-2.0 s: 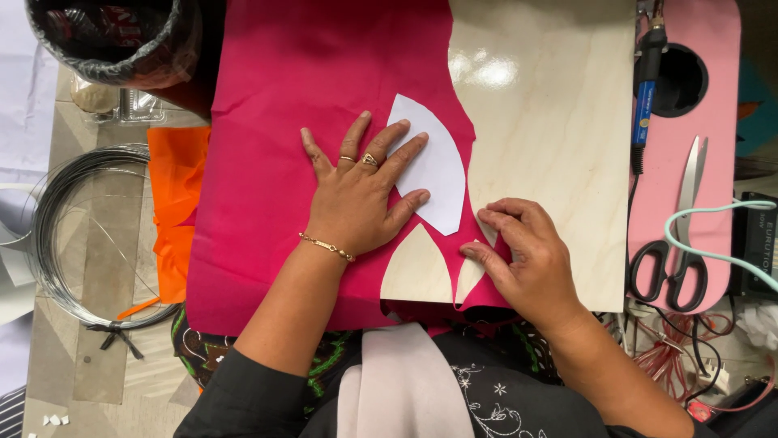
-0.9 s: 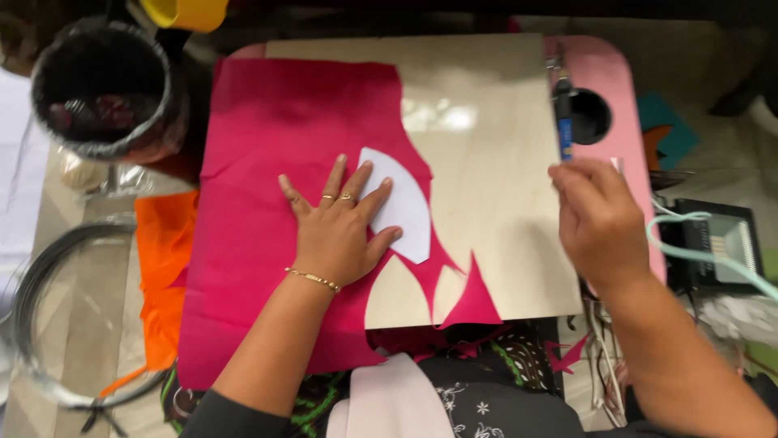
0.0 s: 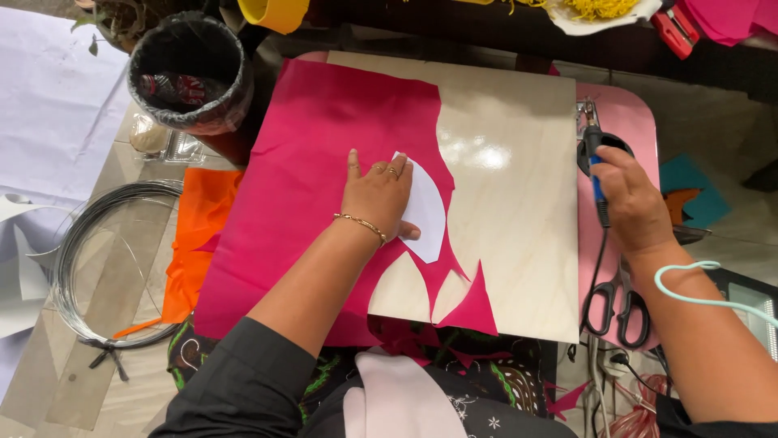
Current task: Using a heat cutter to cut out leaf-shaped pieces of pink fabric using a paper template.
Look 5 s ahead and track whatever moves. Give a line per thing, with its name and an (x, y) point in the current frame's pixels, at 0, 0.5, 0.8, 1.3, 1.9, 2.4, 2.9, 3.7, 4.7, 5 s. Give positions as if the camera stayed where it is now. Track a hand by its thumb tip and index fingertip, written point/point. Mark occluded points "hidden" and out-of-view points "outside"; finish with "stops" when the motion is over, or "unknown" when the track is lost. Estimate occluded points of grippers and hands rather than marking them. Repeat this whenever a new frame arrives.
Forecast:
blue and black heat cutter: (596, 162) (566, 183) (498, 169) (475, 158) (474, 157) (471, 154) (468, 152) (472, 153) (486, 166) (491, 170)
right hand: (606, 175)/(595, 169) (548, 182)/(573, 177) (472, 172)/(487, 156) (455, 162)/(460, 152) (456, 160)/(459, 151) (451, 156)/(455, 148) (450, 152)/(452, 146) (453, 153)/(457, 148) (467, 166)/(470, 161) (473, 170)/(476, 165)

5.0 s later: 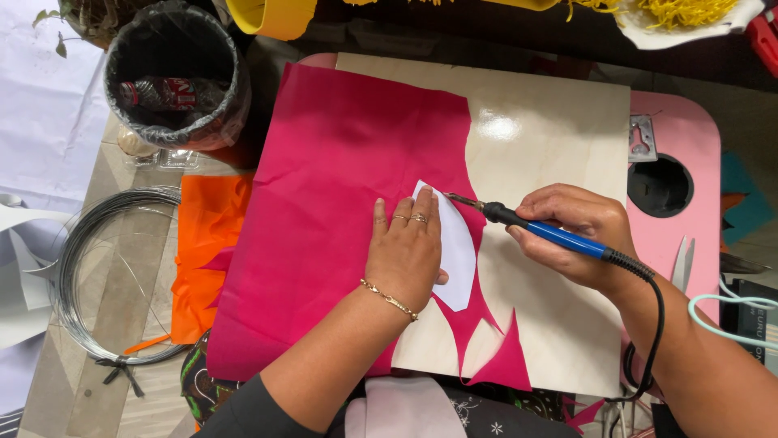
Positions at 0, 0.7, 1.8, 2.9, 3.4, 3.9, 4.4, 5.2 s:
blue and black heat cutter: (536, 227) (544, 245) (537, 282) (528, 308) (525, 322) (520, 335) (519, 350) (517, 366)
left hand: (440, 278)/(430, 202) (441, 278)/(432, 201) (442, 276)/(446, 208) (441, 278)/(454, 220) (440, 277)/(455, 222) (440, 276)/(454, 220) (437, 275)/(457, 233) (454, 295)/(464, 237)
right hand: (514, 227)/(518, 220) (523, 243)/(527, 234) (519, 275)/(524, 266) (512, 304)/(517, 294) (510, 314)/(516, 307) (507, 326)/(514, 323) (507, 336)/(513, 337) (504, 350)/(509, 349)

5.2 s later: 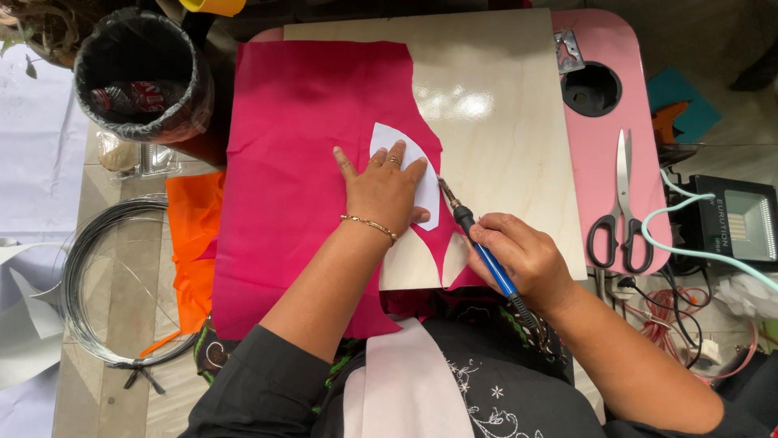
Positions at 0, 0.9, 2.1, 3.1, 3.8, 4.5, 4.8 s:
blue and black heat cutter: (481, 248) (477, 264) (470, 284) (465, 302) (463, 307) (462, 313) (463, 318)
right hand: (468, 238)/(472, 236) (467, 251)/(470, 249) (458, 271)/(462, 270) (454, 291)/(457, 287) (454, 296)/(456, 294) (453, 301)/(456, 297) (453, 307)/(455, 301)

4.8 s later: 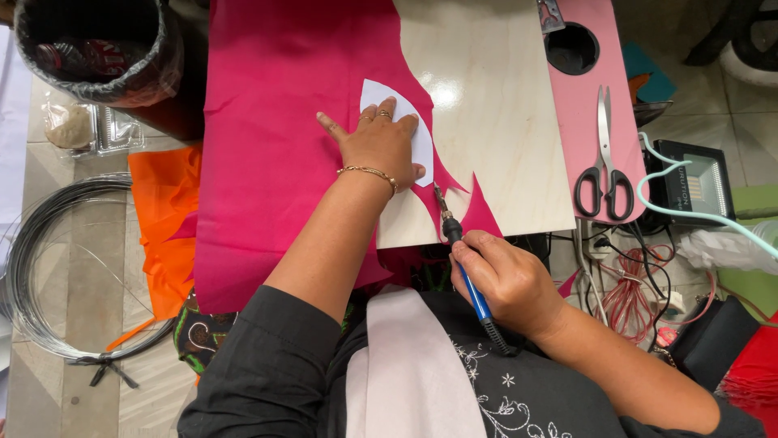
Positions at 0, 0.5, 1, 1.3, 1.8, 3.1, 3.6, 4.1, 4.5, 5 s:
blue and black heat cutter: (466, 266) (466, 272) (541, 188) (526, 156) (516, 146) (517, 147) (521, 144) (525, 142) (530, 141) (552, 160)
right hand: (455, 257)/(457, 250) (456, 260)/(458, 256) (523, 192)/(524, 182) (519, 164)/(512, 158) (510, 155)/(506, 150) (508, 158)/(506, 149) (515, 154)/(512, 147) (517, 152)/(515, 147) (522, 149)/(518, 144) (544, 168)/(540, 158)

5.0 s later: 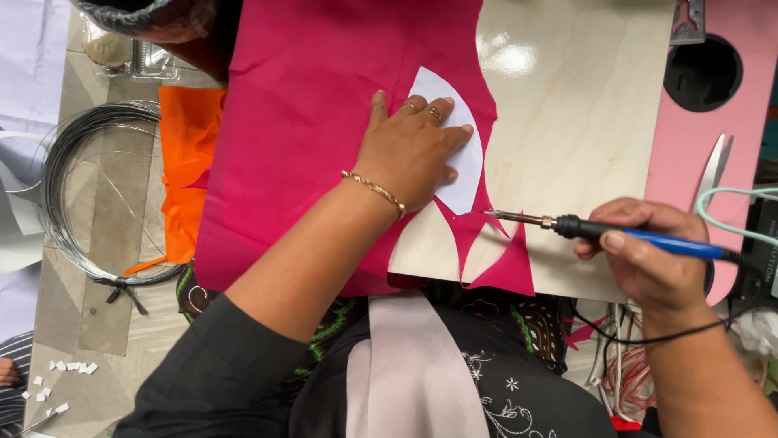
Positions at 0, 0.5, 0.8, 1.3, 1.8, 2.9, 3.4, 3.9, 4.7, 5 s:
blue and black heat cutter: (620, 236) (517, 287) (452, 269) (415, 250) (408, 247) (418, 249) (418, 249) (427, 252) (442, 255) (446, 259)
left hand: (450, 173)/(462, 137) (422, 141)/(427, 137) (429, 125)/(421, 124) (418, 126)/(434, 126) (428, 129)/(434, 126) (425, 128)/(439, 122) (444, 126)/(446, 128) (442, 127)/(444, 129) (420, 135)/(443, 132) (418, 142)/(438, 138)
right hand: (606, 242)/(605, 228) (505, 266)/(535, 327) (440, 252)/(454, 249) (404, 230)/(414, 228) (401, 227)/(408, 226) (408, 231)/(417, 227) (405, 229)/(415, 232) (414, 233)/(425, 236) (426, 240)/(436, 240) (429, 245)/(439, 244)

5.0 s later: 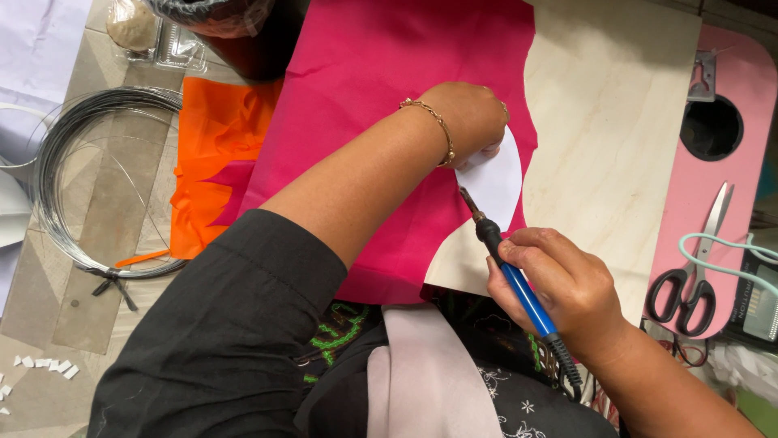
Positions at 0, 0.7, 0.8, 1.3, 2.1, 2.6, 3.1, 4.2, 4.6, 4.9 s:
blue and black heat cutter: (509, 270) (521, 276) (521, 277) (531, 279) (546, 281) (555, 284) (564, 286) (578, 293) (583, 298) (586, 300)
left hand: (459, 159)/(479, 157) (446, 151)/(469, 157) (447, 155)/(474, 153) (446, 151)/(463, 161) (459, 172)/(471, 160) (458, 170)/(472, 158) (464, 176)/(472, 159) (471, 195)/(477, 156) stops
right hand: (492, 256)/(503, 255) (505, 260)/(519, 261) (504, 265)/(522, 262) (512, 268)/(528, 265) (523, 272)/(537, 262) (532, 277)/(546, 267) (540, 281)/(553, 269) (555, 290)/(569, 278) (560, 294)/(575, 281) (562, 299)/(575, 285)

